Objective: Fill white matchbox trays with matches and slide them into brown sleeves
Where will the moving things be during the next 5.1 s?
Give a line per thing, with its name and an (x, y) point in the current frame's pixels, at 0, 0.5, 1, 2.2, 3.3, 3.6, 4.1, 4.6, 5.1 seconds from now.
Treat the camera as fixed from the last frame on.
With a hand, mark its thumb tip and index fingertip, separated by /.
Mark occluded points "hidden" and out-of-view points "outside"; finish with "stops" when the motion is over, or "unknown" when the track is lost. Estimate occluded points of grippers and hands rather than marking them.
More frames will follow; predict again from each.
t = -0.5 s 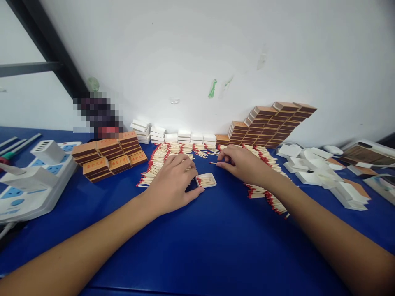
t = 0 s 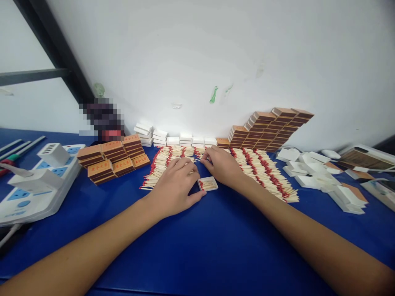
red-tipped match: (199, 160) (201, 160) (209, 176) hidden hidden hidden hidden hidden hidden
red-tipped match: hidden hidden hidden (212, 159) (213, 156) (213, 161) (208, 179) hidden hidden
right hand: (202, 159)/(203, 161) (205, 159)/(206, 162) (216, 172)/(219, 178) (218, 159)/(218, 162) (219, 157)/(219, 158) (220, 160)/(220, 163) (214, 177)/(217, 182) (210, 174)/(212, 178) (206, 161)/(206, 163)

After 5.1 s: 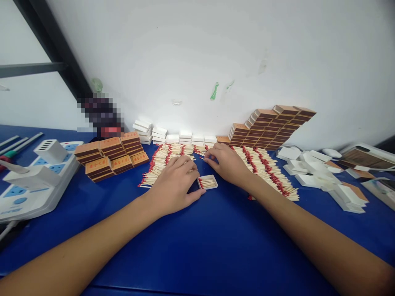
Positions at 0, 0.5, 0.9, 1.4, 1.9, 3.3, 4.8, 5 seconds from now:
red-tipped match: hidden hidden (203, 159) (206, 162) (205, 179) hidden hidden hidden
red-tipped match: hidden hidden hidden hidden hidden (201, 156) (211, 173) (206, 178)
right hand: (206, 158)/(206, 161) (204, 157)/(200, 156) (206, 159)/(210, 162) (210, 159)/(213, 162) (211, 177)/(214, 179) (206, 157)/(205, 158) (216, 168)/(220, 175) (211, 176)/(215, 183)

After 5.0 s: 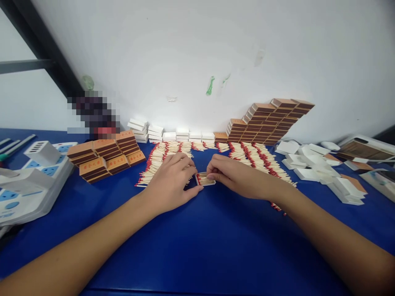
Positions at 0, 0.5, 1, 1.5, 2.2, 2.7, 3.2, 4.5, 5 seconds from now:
red-tipped match: hidden hidden (196, 152) (202, 153) (200, 152) (208, 157) (205, 162) hidden hidden
red-tipped match: hidden hidden hidden hidden hidden hidden hidden (214, 157) (203, 174)
right hand: (209, 174)/(213, 180) (208, 171)/(210, 174) (202, 154)/(201, 155) (210, 153)/(213, 156) (205, 153)/(206, 152) (213, 155)/(215, 159) (213, 160)/(215, 164) (217, 155)/(219, 159) (208, 170)/(210, 173)

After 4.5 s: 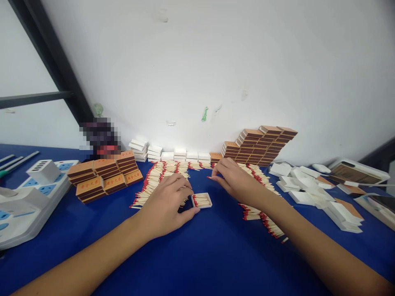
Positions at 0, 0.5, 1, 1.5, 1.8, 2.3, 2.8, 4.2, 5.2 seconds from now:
red-tipped match: (210, 178) (199, 195) hidden hidden hidden hidden hidden hidden hidden
red-tipped match: hidden hidden (203, 167) (205, 172) (211, 181) (210, 186) (207, 186) hidden hidden
red-tipped match: hidden hidden hidden hidden hidden hidden hidden (196, 172) (212, 184)
right hand: (213, 176)/(216, 180) (204, 191)/(206, 195) (209, 169)/(206, 170) (211, 170)/(213, 174) (215, 178)/(217, 183) (216, 186)/(221, 191) (214, 185)/(217, 188) (201, 174)/(202, 174) (218, 185)/(223, 188)

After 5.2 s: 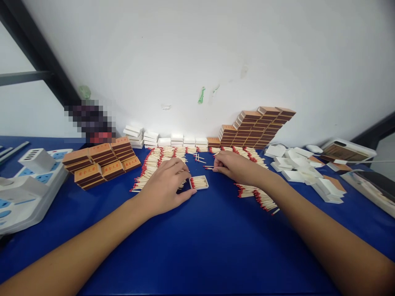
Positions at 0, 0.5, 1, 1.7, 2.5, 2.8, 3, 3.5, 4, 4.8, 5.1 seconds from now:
red-tipped match: (209, 168) (203, 174) (198, 178) hidden hidden hidden hidden hidden hidden hidden hidden
red-tipped match: hidden hidden hidden (208, 166) (201, 164) (201, 175) (197, 178) hidden hidden hidden hidden
right hand: (215, 168)/(219, 171) (208, 173)/(211, 177) (204, 178)/(206, 180) (213, 165)/(213, 167) (207, 162)/(209, 165) (206, 173)/(209, 177) (205, 181)/(207, 185) (203, 181)/(205, 184) (202, 182)/(208, 185) (204, 155)/(204, 158) (204, 158)/(206, 160)

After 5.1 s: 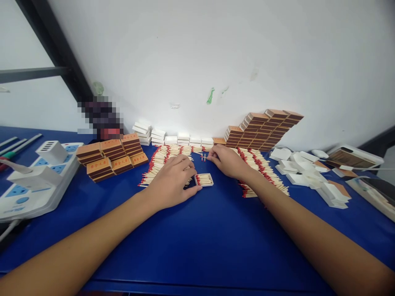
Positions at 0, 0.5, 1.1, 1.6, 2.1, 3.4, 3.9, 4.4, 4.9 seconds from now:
red-tipped match: (206, 159) (207, 159) (209, 163) (203, 176) hidden hidden hidden hidden hidden
right hand: (209, 157)/(211, 159) (210, 157)/(207, 159) (213, 161)/(216, 165) (210, 177)/(212, 181) (211, 179)/(212, 182) unknown

